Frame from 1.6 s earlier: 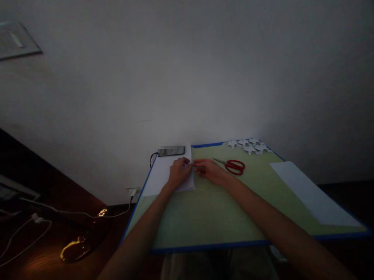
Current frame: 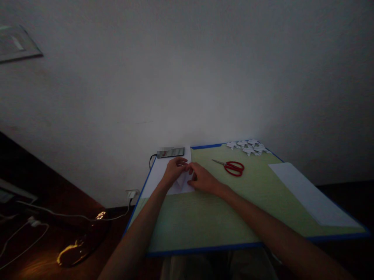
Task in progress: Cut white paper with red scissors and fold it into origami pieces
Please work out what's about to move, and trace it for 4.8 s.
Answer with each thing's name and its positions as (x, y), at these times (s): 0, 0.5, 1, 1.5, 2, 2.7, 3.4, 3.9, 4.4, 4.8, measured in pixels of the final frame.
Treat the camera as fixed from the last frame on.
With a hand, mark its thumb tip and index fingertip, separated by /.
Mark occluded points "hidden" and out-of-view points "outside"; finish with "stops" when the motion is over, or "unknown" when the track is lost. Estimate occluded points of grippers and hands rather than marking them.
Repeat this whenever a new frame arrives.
white sheet of paper: (166, 170) (167, 168) (173, 161) (165, 150) (144, 161) (144, 147) (143, 138) (153, 120) (181, 173) (192, 191)
left hand: (186, 168)/(187, 162) (187, 156)/(186, 160) (202, 178)/(202, 182) (179, 165)/(181, 165) (171, 168)/(174, 163) (168, 173)/(169, 169) (169, 172)/(170, 168) (170, 172)/(172, 168) (165, 155)/(174, 160) (183, 164)/(183, 162)
right hand: (191, 183)/(186, 172) (188, 175)/(187, 176) (193, 163)/(198, 169) (180, 152)/(182, 153) (152, 156)/(153, 155) (148, 133)/(150, 132) (146, 115)/(149, 113) (167, 103)/(170, 103) (202, 198)/(180, 194) (207, 220)/(197, 195)

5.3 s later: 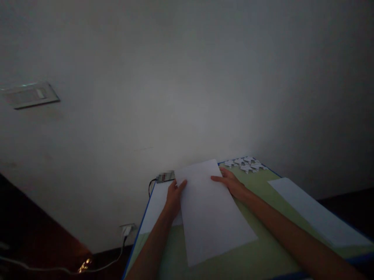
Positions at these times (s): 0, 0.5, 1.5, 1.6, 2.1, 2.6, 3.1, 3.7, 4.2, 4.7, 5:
white sheet of paper: (209, 208) (214, 210) (211, 201) (208, 193) (191, 139) (203, 135) (204, 148) stops
left hand: (189, 181)/(187, 178) (195, 186)/(192, 177) (186, 180)/(184, 178) (183, 176)/(180, 174) (174, 132)/(164, 133) (179, 106)/(172, 105) (167, 104)/(159, 108) (180, 114)/(160, 104) (180, 110)/(159, 99) (180, 110)/(164, 102) (173, 109)/(165, 105)
right hand: (212, 177)/(213, 169) (216, 177)/(210, 171) (193, 221)/(184, 197) (190, 218)/(181, 194) (200, 153)/(191, 150) (211, 120)/(206, 107) (215, 138)/(219, 87) (218, 129)/(213, 121) (217, 129)/(211, 119) (216, 129)/(211, 118) (218, 129)/(211, 122)

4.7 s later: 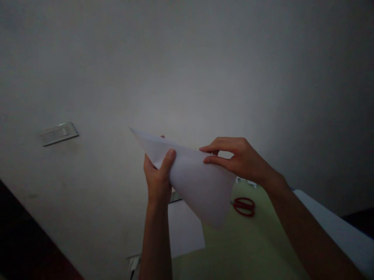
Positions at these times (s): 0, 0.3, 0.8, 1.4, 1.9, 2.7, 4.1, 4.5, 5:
white sheet of paper: (196, 177) (197, 177) (202, 175) (209, 175) (211, 175) (211, 175) (213, 173) stops
left hand: (173, 149)/(162, 140) (168, 149)/(164, 143) (149, 149)/(157, 148) (146, 150)/(155, 150) (154, 153)/(160, 149) (154, 152)/(159, 150) (158, 155)/(157, 154) stops
right hand: (205, 160)/(199, 152) (207, 160)/(201, 155) (208, 162)/(203, 161) (212, 160)/(207, 160) (214, 158)/(211, 158) (215, 159)/(212, 158) (218, 158)/(215, 158) stops

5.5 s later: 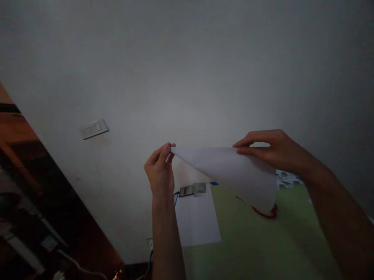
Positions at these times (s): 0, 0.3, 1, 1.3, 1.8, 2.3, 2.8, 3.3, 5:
white sheet of paper: (234, 170) (230, 166) (230, 167) (230, 168) (231, 168) (233, 174) (232, 172) (238, 175) (224, 171)
left hand: (169, 146)/(167, 147) (167, 144)/(166, 146) (164, 143)/(163, 144) (164, 143)/(163, 143) (164, 143)/(163, 144) (163, 142)/(165, 145) (178, 144)/(183, 144) (169, 142)/(176, 146) unknown
right hand: (237, 150)/(234, 150) (235, 150)/(233, 150) (234, 150)/(232, 149) (233, 149)/(232, 148) (234, 150)/(233, 151) (234, 151)/(235, 153) (236, 151)/(236, 151) (235, 151)/(236, 152) (227, 146)/(231, 148)

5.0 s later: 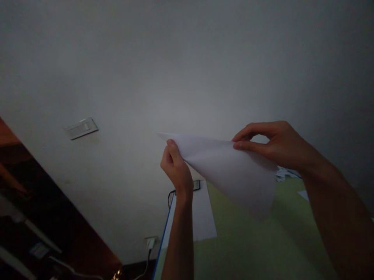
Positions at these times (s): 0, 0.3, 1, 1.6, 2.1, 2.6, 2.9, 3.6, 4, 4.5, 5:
white sheet of paper: (230, 167) (230, 170) (229, 166) (230, 168) (234, 166) (229, 158) (231, 161) (228, 156) (231, 159) (230, 153) (232, 150)
right hand: (232, 144)/(235, 146) (231, 143)/(233, 146) (230, 145)/(230, 146) (235, 140)/(235, 140) (239, 137)/(238, 138) (239, 136)/(240, 135) (237, 137)/(238, 137) (238, 135)/(241, 133) (241, 132)/(244, 130) (241, 132)/(245, 130) (245, 129)/(250, 127)

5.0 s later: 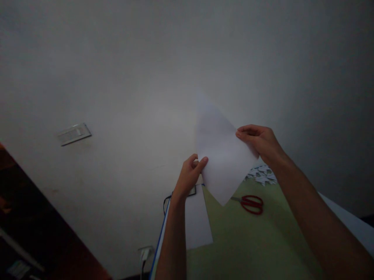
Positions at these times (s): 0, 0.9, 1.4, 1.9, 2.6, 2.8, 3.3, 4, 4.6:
white sheet of paper: (223, 153) (222, 151) (223, 149) (223, 147) (218, 149) (216, 153) (215, 154) (212, 157) (209, 163)
left hand: (208, 158)/(206, 163) (203, 156)/(196, 172) (204, 159)/(201, 172) (200, 162)/(198, 172) (194, 153)/(191, 166) (195, 154)/(192, 166) (192, 153)/(191, 163) (187, 151)/(189, 158) (182, 150)/(185, 159)
right hand: (233, 134)/(238, 132) (236, 134)/(240, 131) (239, 133)/(243, 130) (238, 133)/(243, 131) (231, 135)/(235, 133) (229, 137)/(233, 135) (229, 137)/(232, 135) (223, 142)/(225, 139) (220, 145)/(221, 145)

